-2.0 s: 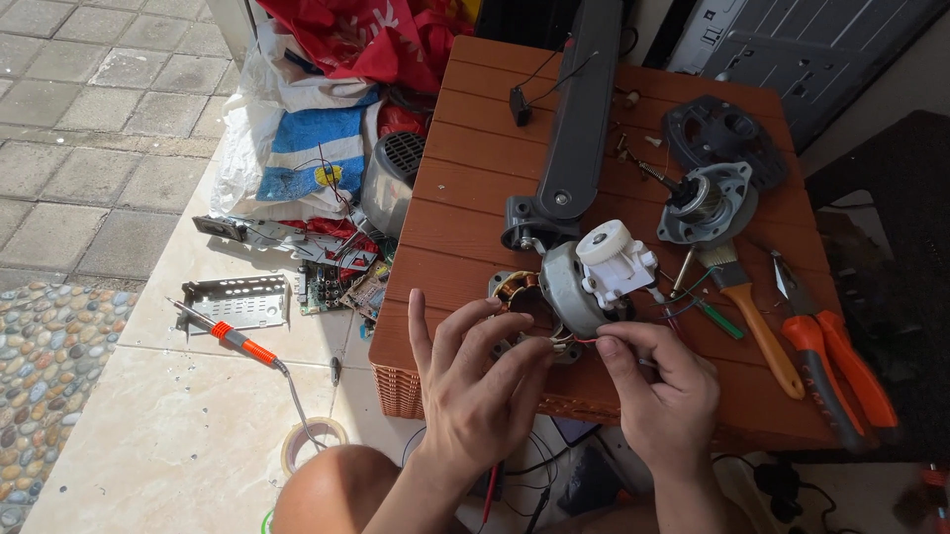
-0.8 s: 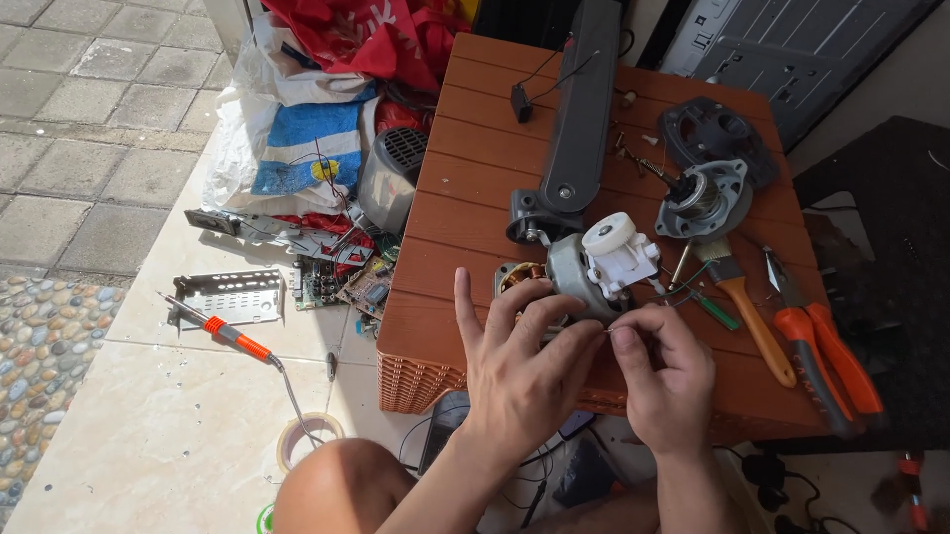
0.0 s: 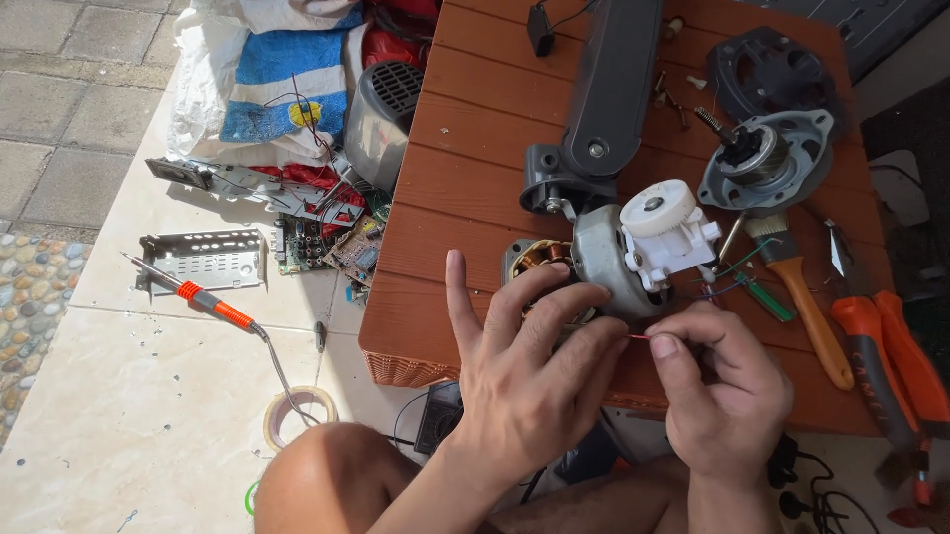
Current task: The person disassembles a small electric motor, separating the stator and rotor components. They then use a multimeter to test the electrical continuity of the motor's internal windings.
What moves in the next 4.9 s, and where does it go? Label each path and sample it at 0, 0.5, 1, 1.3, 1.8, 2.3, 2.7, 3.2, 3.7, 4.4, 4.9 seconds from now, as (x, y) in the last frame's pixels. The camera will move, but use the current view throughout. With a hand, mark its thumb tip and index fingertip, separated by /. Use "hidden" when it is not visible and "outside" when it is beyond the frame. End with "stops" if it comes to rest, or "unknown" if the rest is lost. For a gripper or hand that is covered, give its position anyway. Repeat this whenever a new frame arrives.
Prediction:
copper-wound motor stator ring: (543, 279) (545, 283) (554, 294) (563, 295) (626, 353) stops
metal motor housing with white gearbox: (641, 249) (641, 249) (643, 248) (654, 235) (676, 237) (673, 227) (662, 218) (674, 220) (676, 213) (709, 198) (778, 262)
left hand: (620, 330)/(617, 331) (622, 340)/(612, 333) (615, 348)/(608, 346) (616, 346)/(607, 348) (727, 318)/(638, 155) (734, 313)/(650, 159) (720, 307)/(618, 155) (758, 306)/(624, 165) (750, 289)/(632, 163) (790, 271)/(652, 147) (827, 390)/(823, 159)
right hand: (665, 335)/(658, 337) (730, 310)/(751, 269) (684, 241)/(682, 236) (696, 215)/(708, 259) (695, 209)/(696, 225) (791, 211)/(729, 219) (719, 271)/(690, 273) (748, 269)/(705, 257) (724, 274)/(699, 265) (750, 264)/(772, 213) (742, 271)/(725, 201)

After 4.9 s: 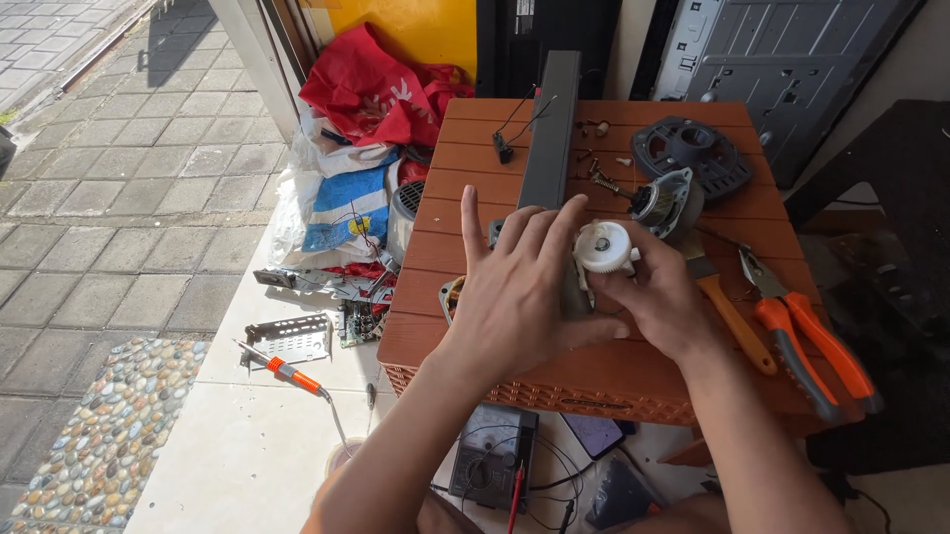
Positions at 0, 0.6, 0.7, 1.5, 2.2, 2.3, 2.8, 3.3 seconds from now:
copper-wound motor stator ring: (460, 298) (454, 301) (454, 299) (456, 300) (480, 313) (474, 294) (459, 284) (467, 281)
metal motor housing with white gearbox: (594, 260) (591, 256) (591, 255) (601, 246) (575, 250) (579, 251) (566, 274) (560, 278)
left hand: (632, 332)/(579, 198) (556, 292)/(553, 281) (553, 289)/(548, 282) (555, 286)/(550, 283) (508, 311)/(508, 310) (495, 315)/(497, 321) (482, 309)/(480, 313) (483, 303)/(484, 308)
right hand: (590, 272)/(585, 233) (591, 240)/(589, 249) (590, 238)/(585, 248) (599, 231)/(594, 234) (575, 249)/(596, 230) (583, 251)/(603, 227) (567, 282)/(589, 245) (564, 289)/(591, 240)

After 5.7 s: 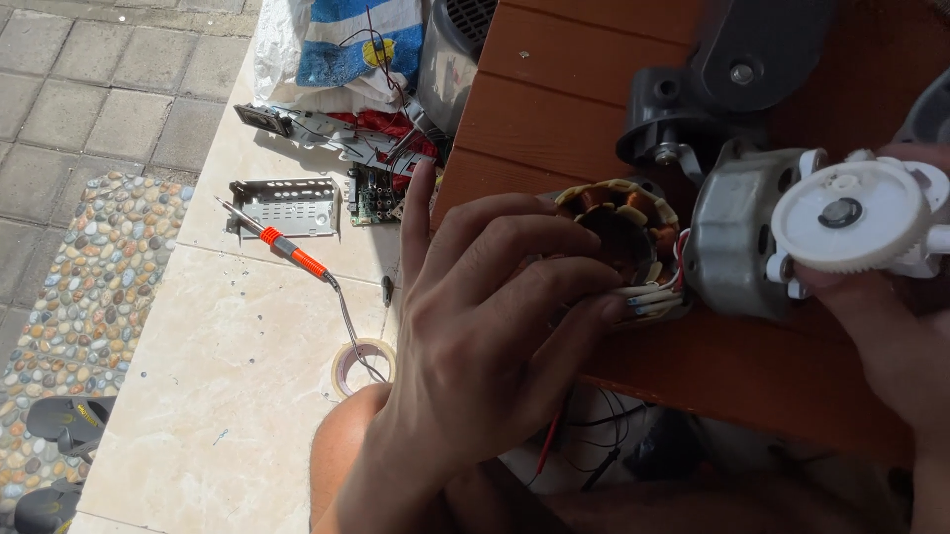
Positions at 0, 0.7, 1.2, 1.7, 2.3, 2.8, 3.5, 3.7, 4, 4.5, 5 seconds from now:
copper-wound motor stator ring: (620, 245) (607, 230) (613, 231) (603, 244) (594, 239) (599, 237) (621, 236) (624, 237) (625, 232) (604, 236) (594, 239)
left hand: (618, 290)/(607, 288) (628, 271)/(620, 270) (625, 278)/(629, 268) (633, 303)/(618, 291) (579, 352)/(628, 316) (589, 301)/(630, 303) (623, 257)/(634, 259) (622, 251)/(632, 244) (616, 262)/(647, 255) (647, 336)/(660, 309) (651, 328)/(633, 318)

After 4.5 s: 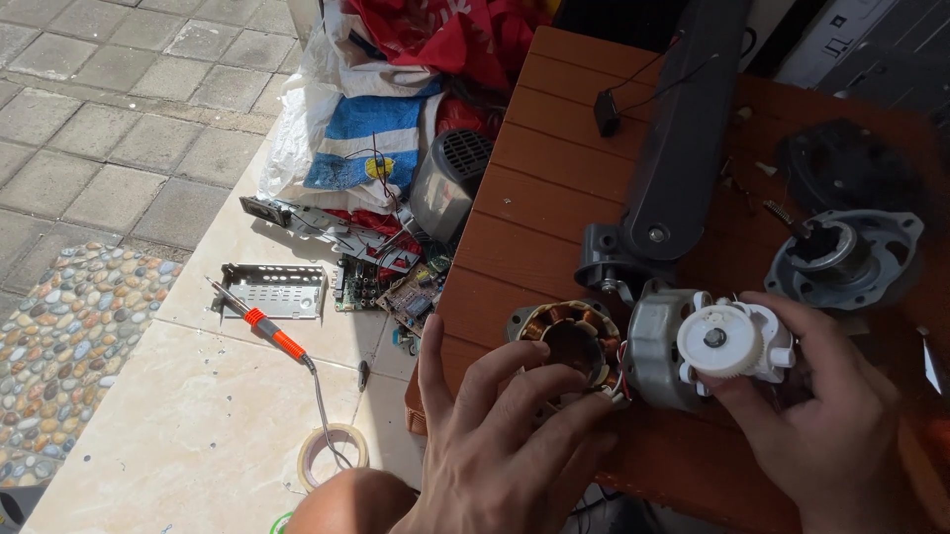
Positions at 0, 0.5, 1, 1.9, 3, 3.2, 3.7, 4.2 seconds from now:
metal motor housing with white gearbox: (701, 347) (700, 348) (700, 349) (700, 349) (701, 348) (701, 347) (695, 344) (686, 326)
left hand: (600, 421)/(608, 401) (603, 415)/(591, 408) (541, 409)/(584, 376) (593, 370)/(601, 370) (608, 397)/(593, 394) (593, 381)/(591, 386) (620, 380)/(625, 388) (605, 427)/(593, 385)
right hand: (707, 365)/(753, 304) (706, 367)/(754, 302) (706, 367)/(755, 303) (706, 367)/(754, 304) (706, 365)/(754, 302) (706, 366)/(754, 303) (704, 364)/(755, 299) (920, 367)/(865, 319)

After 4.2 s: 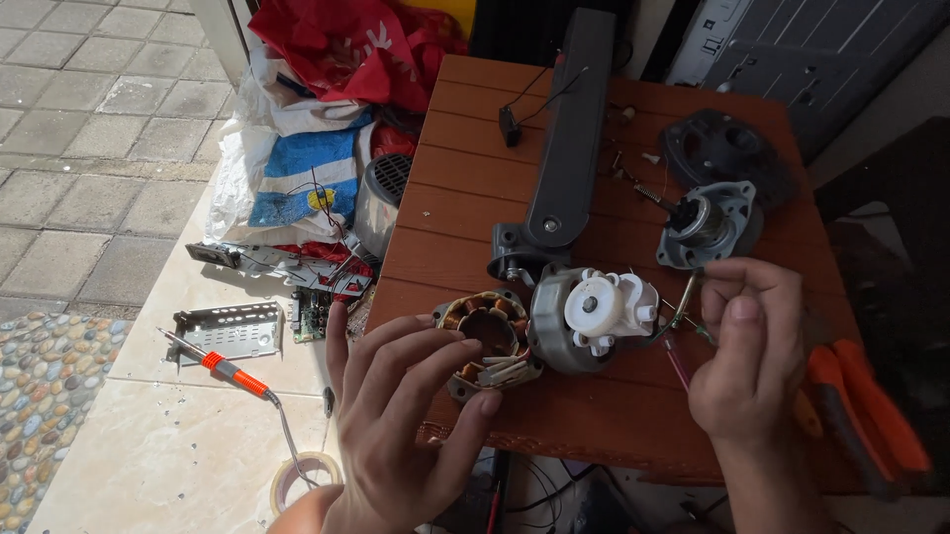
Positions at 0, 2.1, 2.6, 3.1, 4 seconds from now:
copper-wound motor stator ring: (485, 340) (480, 321) (480, 321) (480, 321) hidden
black power cord with plug: hidden (607, 26) (619, 34) (630, 7) outside
right hand: (741, 302)/(710, 272) (628, 55)/(618, 30) (628, 54)/(612, 36) (648, 8)/(637, 7) outside

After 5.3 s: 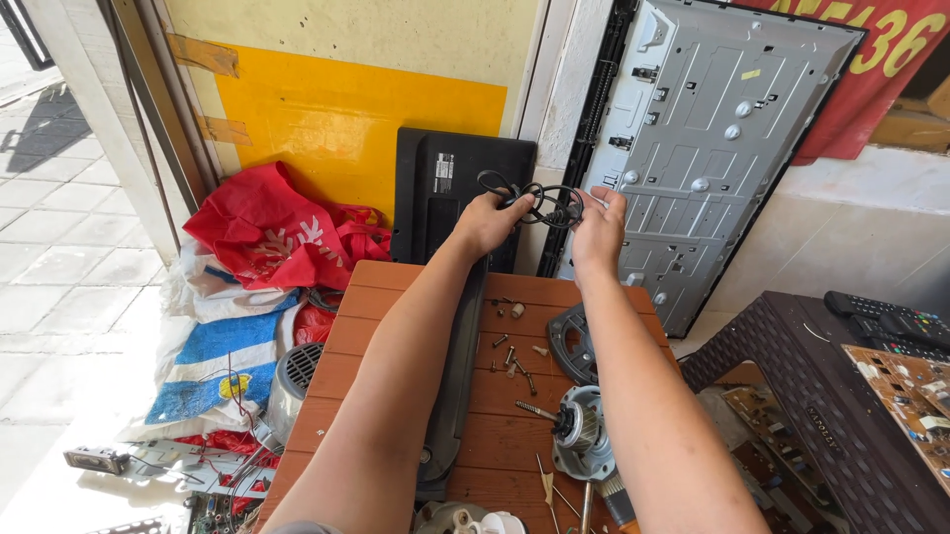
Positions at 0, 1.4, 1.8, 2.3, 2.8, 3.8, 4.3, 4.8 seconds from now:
black power cord with plug: (543, 203) (529, 190) (535, 192) (502, 188) (561, 215) (639, 213) outside hidden
left hand: (532, 198)/(521, 205) (519, 188)/(512, 191) (529, 195)/(518, 201) (473, 182)/(479, 183) (544, 266)/(525, 201) (512, 252)/(510, 222) (520, 253)/(516, 223) outside
right hand: (588, 217)/(594, 192) (541, 199)/(542, 200) (534, 209)/(535, 206) (524, 215)/(523, 208) (626, 176)/(608, 166) unknown

